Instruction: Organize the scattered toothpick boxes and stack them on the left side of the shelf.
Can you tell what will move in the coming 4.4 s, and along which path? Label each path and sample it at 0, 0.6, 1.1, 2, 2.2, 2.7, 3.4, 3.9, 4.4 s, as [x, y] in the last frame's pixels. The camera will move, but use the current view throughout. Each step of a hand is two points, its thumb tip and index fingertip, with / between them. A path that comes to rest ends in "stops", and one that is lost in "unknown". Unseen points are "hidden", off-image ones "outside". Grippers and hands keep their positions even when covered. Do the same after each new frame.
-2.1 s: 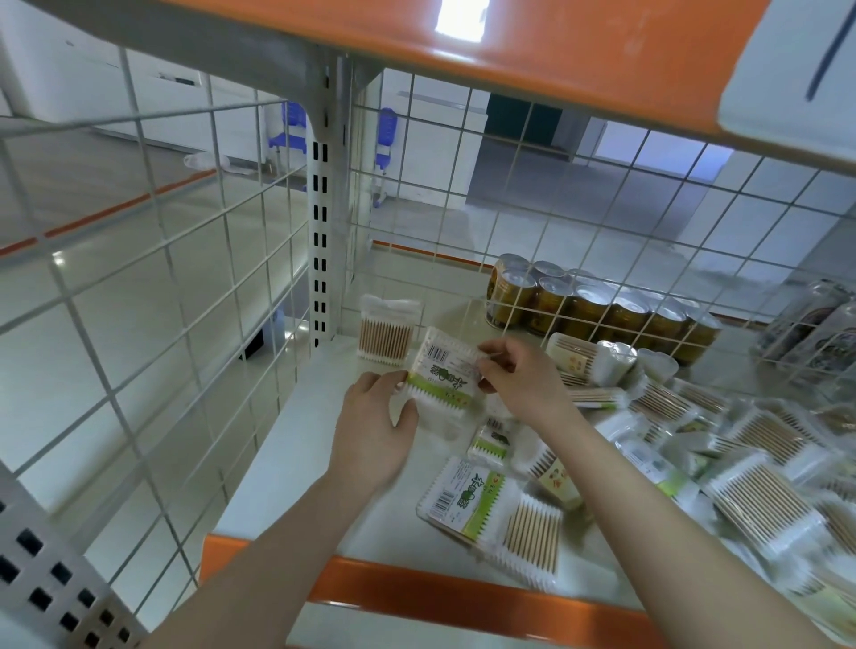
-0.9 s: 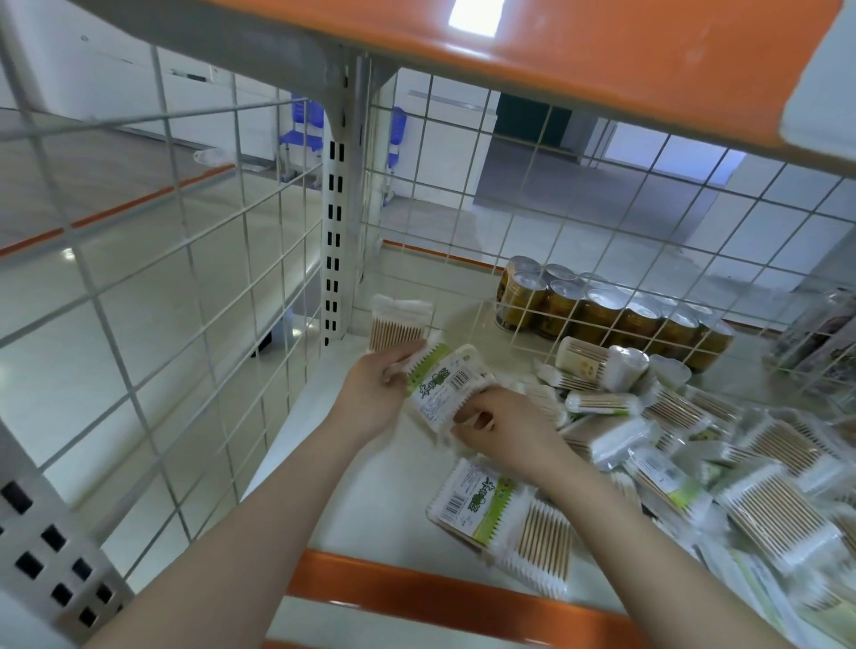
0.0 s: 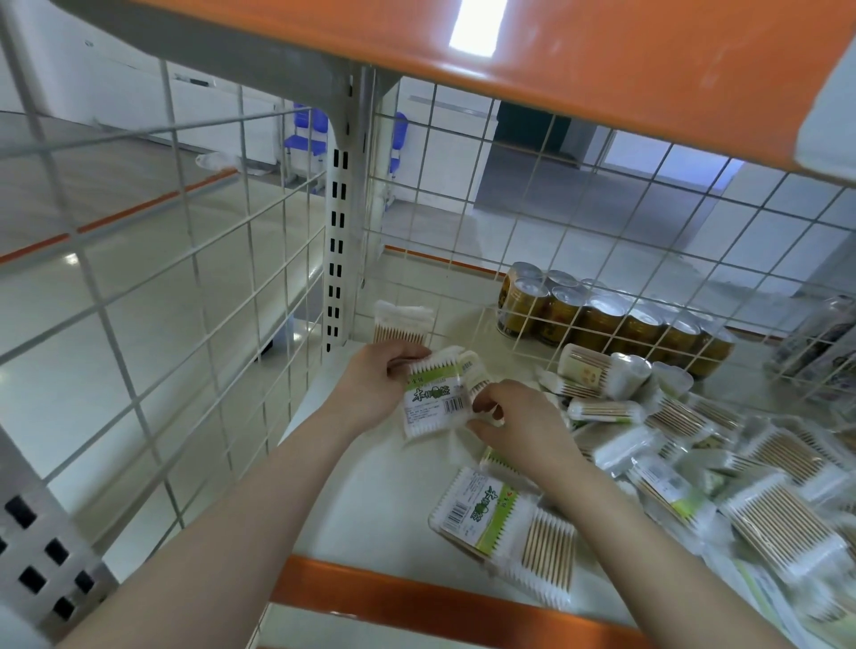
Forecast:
flat green-label swab packet: [436, 395] [388, 359] [400, 369] [407, 356] [406, 354] [403, 332] [397, 346] stops
flat green-label swab packet: [477, 513] [477, 513] [477, 513] [477, 513] [477, 513] [477, 513] [472, 509] [470, 508] [466, 479]
left hand: [398, 364]/[425, 347] [378, 379]/[387, 363] [392, 399]/[414, 349] [399, 362]/[406, 317] [402, 366]/[406, 317] [410, 349]/[413, 302] [406, 430]/[417, 406] [396, 462]/[411, 436] [389, 467]/[405, 438]
right hand: [464, 412]/[469, 397] [504, 393]/[494, 381] [523, 394]/[517, 387] [518, 391]/[507, 382] [519, 395]/[508, 384] [522, 400]/[509, 382] [473, 519]/[481, 455] [465, 549]/[475, 474] [474, 511]/[459, 430]

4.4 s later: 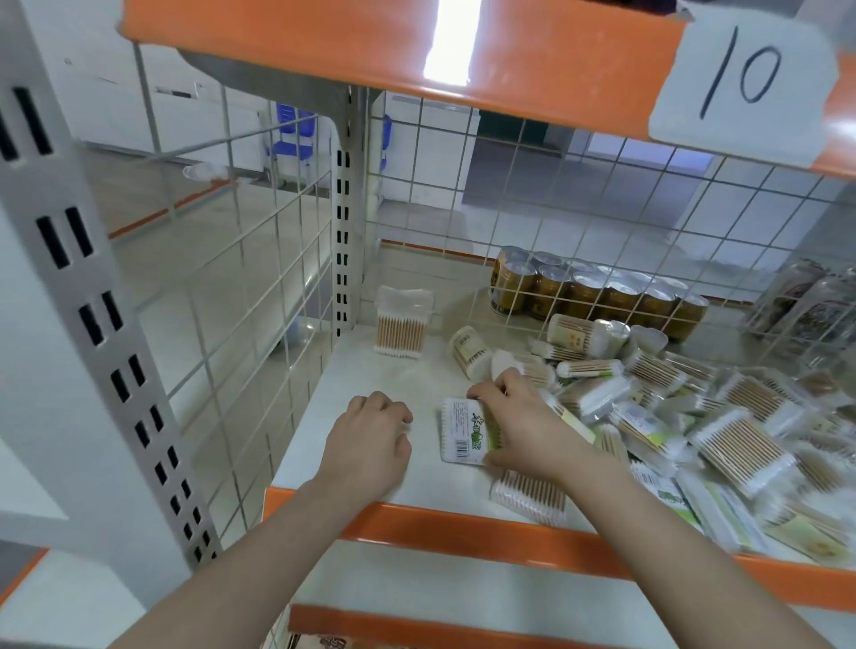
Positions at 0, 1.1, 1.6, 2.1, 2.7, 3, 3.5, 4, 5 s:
flat green-label swab packet: [471, 431] [463, 377] [463, 382] [456, 382] [417, 377] [389, 367] [404, 366] [413, 373] [413, 340]
left hand: [405, 420]/[416, 398] [435, 380]/[438, 367] [432, 385]/[435, 379] [427, 393]/[430, 387] [409, 393]/[394, 382] [386, 393]/[369, 389] [412, 396]/[413, 342] [395, 401]/[399, 357] [391, 379]/[408, 336]
right hand: [480, 452]/[462, 387] [486, 356]/[476, 336] [488, 350]/[480, 343] [475, 339]/[465, 332] [488, 352]/[475, 336] [497, 358]/[483, 345] [505, 364]/[493, 351] [519, 363]/[507, 351] [512, 366]/[500, 354]

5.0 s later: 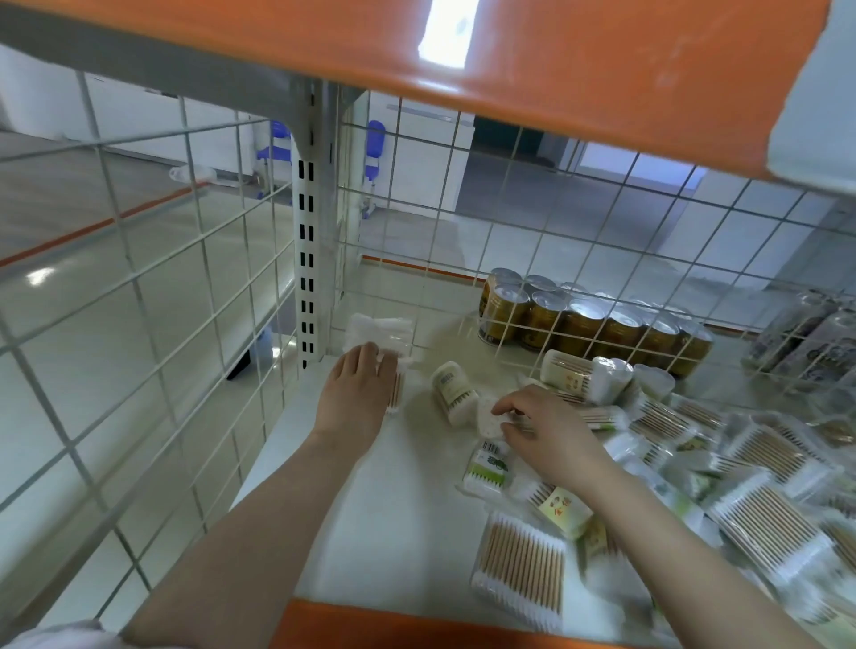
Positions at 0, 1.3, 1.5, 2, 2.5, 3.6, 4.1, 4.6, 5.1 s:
flat green-label swab packet: [522, 567] [522, 567] [514, 567] [505, 554] [429, 534] [460, 497] [470, 511] [442, 506] [452, 510]
left hand: [360, 425]/[381, 374] [417, 486]/[428, 459] [419, 506]/[432, 479] [396, 541]/[411, 509] [364, 524]/[380, 493] [382, 498]/[394, 464] [411, 491]/[429, 486] [393, 481]/[405, 442] [408, 479]/[422, 454]
right hand: [500, 418]/[486, 402] [529, 515]/[518, 488] [515, 546]/[518, 518] [464, 620]/[539, 593] [406, 565]/[442, 520] [494, 511]/[473, 478] [520, 519]/[493, 496] [468, 550]/[476, 514] [478, 532]/[487, 496]

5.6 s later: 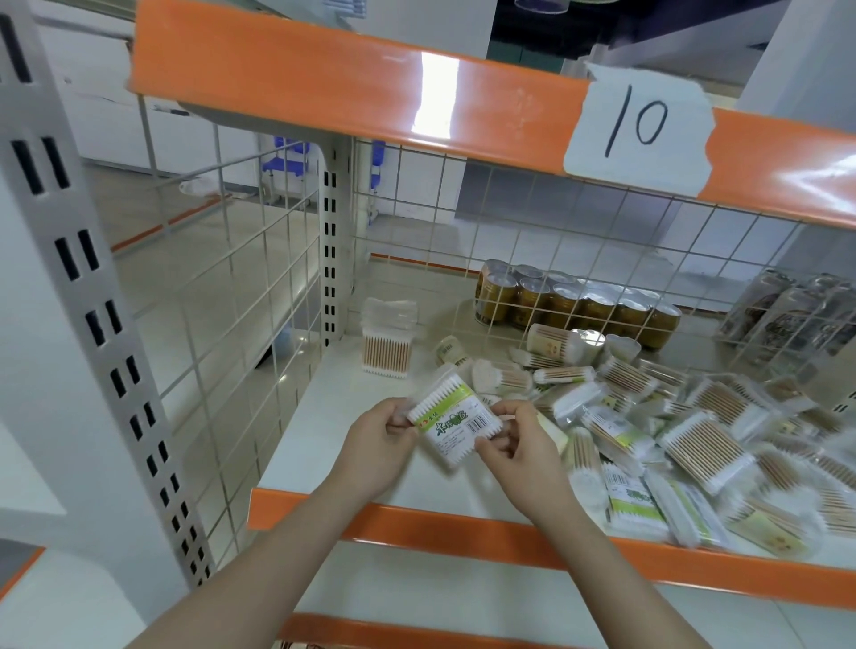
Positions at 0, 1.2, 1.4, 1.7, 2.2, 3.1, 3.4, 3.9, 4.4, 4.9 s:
flat green-label swab packet: [452, 418] [435, 427] [436, 424] [438, 422] [424, 415] [405, 387] [404, 388] [393, 380] [395, 374] [392, 357]
left hand: [411, 428]/[422, 405] [402, 391]/[402, 378] [404, 392]/[403, 378] [407, 390]/[404, 379] [406, 400]/[398, 400] [410, 404]/[425, 369] [398, 417]/[418, 366] [389, 451]/[384, 387] [396, 423]/[379, 375] [399, 399]/[372, 359]
right hand: [478, 435]/[484, 409] [449, 456]/[452, 462] [453, 451]/[452, 457] [459, 444]/[444, 434] [482, 431]/[472, 405] [506, 410]/[493, 385] [502, 406]/[488, 386] [495, 408]/[483, 391] [484, 396]/[474, 379] [489, 416]/[478, 396]

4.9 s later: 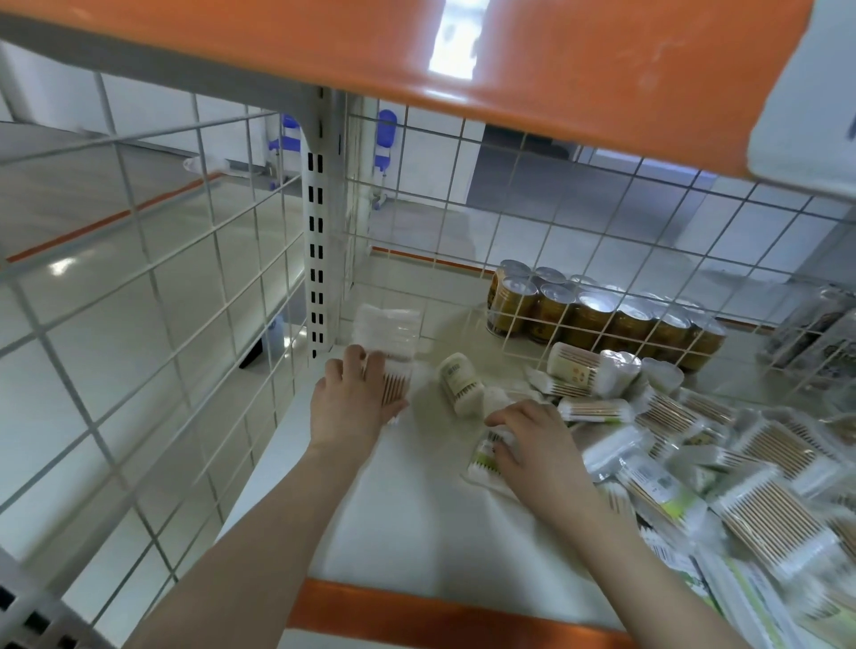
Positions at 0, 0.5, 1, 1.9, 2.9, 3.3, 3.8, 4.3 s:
flat green-label swab packet: [388, 384] [381, 390] [369, 412] stops
flat green-label swab packet: [487, 460] [483, 463] [489, 456] [455, 484] [446, 502] [437, 511] [440, 512] [459, 455]
left hand: [395, 430]/[365, 382] [383, 431]/[365, 373] [346, 468]/[347, 425] [346, 518]/[358, 481] [353, 474]/[363, 442] [355, 479]/[364, 448] [366, 472]/[377, 442] [416, 452]/[413, 449]
right hand: [502, 460]/[490, 437] [496, 466]/[483, 449] [471, 473]/[462, 460] [432, 574]/[442, 536] [409, 522]/[444, 498] [440, 519]/[440, 457] [461, 538]/[463, 492] [459, 488]/[466, 394]

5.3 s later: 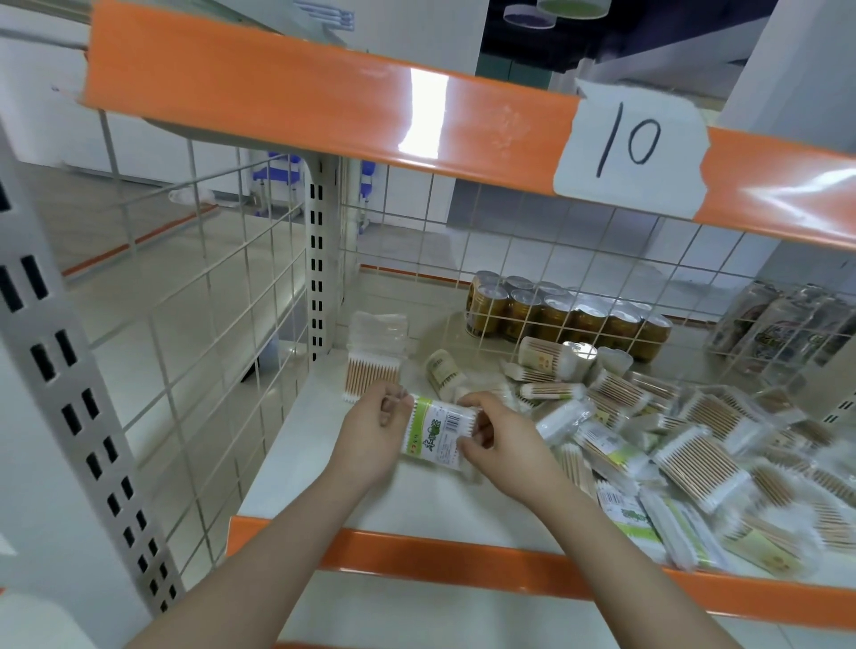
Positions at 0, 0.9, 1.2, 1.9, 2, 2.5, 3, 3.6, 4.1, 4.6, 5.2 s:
flat green-label swab packet: [436, 431] [421, 415] [422, 419] [396, 416] [381, 413] [377, 411] [379, 411] [379, 396] [381, 389] stops
left hand: [404, 392]/[405, 394] [388, 387]/[385, 373] [391, 385]/[388, 371] [379, 408]/[372, 395] [366, 411]/[358, 400] [383, 435]/[388, 393] [365, 456]/[375, 407] [355, 435]/[365, 387] [358, 422]/[365, 371] [364, 413]/[369, 378] [366, 407]/[369, 395]
right hand: [461, 436]/[455, 401] [448, 437]/[463, 455] [445, 443]/[460, 459] [465, 420]/[458, 398] [473, 419]/[464, 396] [486, 420]/[474, 405] [489, 423]/[473, 410] [483, 432]/[470, 416] [484, 414]/[472, 398] [448, 375]/[456, 352] [430, 382]/[449, 371]

